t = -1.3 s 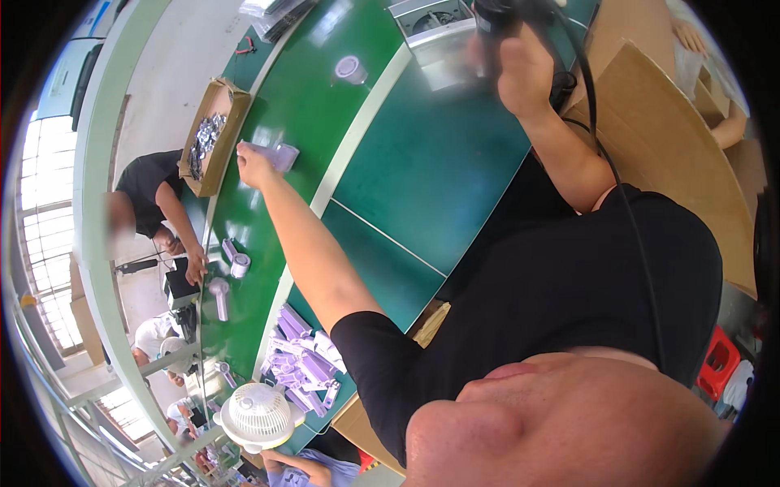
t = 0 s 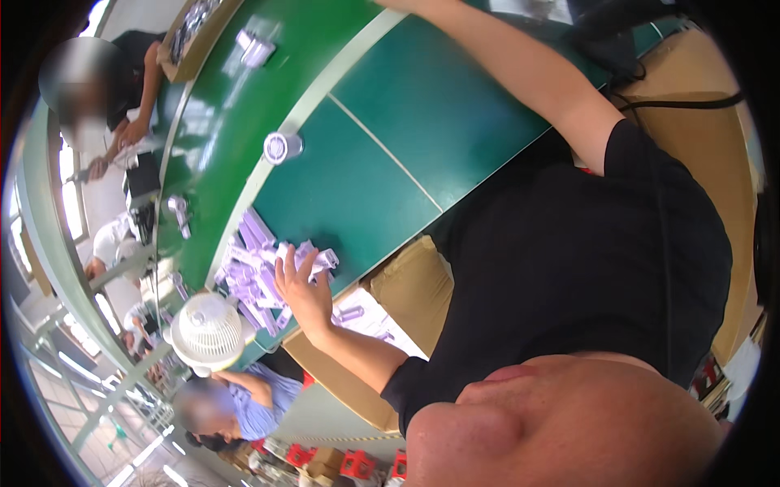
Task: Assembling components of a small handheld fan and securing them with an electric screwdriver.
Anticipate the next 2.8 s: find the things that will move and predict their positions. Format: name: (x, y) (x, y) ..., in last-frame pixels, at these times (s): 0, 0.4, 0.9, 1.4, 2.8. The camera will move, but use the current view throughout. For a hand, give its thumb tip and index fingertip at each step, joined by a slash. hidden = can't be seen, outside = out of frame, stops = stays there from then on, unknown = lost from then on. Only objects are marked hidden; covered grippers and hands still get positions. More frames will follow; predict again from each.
round purple fan head: hidden (399, 49) (444, 81) (448, 92) (495, 90)
purple fan handle shell: hidden (318, 157) (357, 127) (363, 122) (452, 85)
left hand: (321, 271)/(310, 248) (303, 165)/(284, 159) (335, 135)/(346, 126) (343, 128)/(340, 117) (463, 91)/(446, 56)
right hand: (357, 10)/(360, 8) (400, 67)/(386, 31) (445, 114)/(421, 71) (450, 121)/(424, 82) (519, 103)/(534, 65)

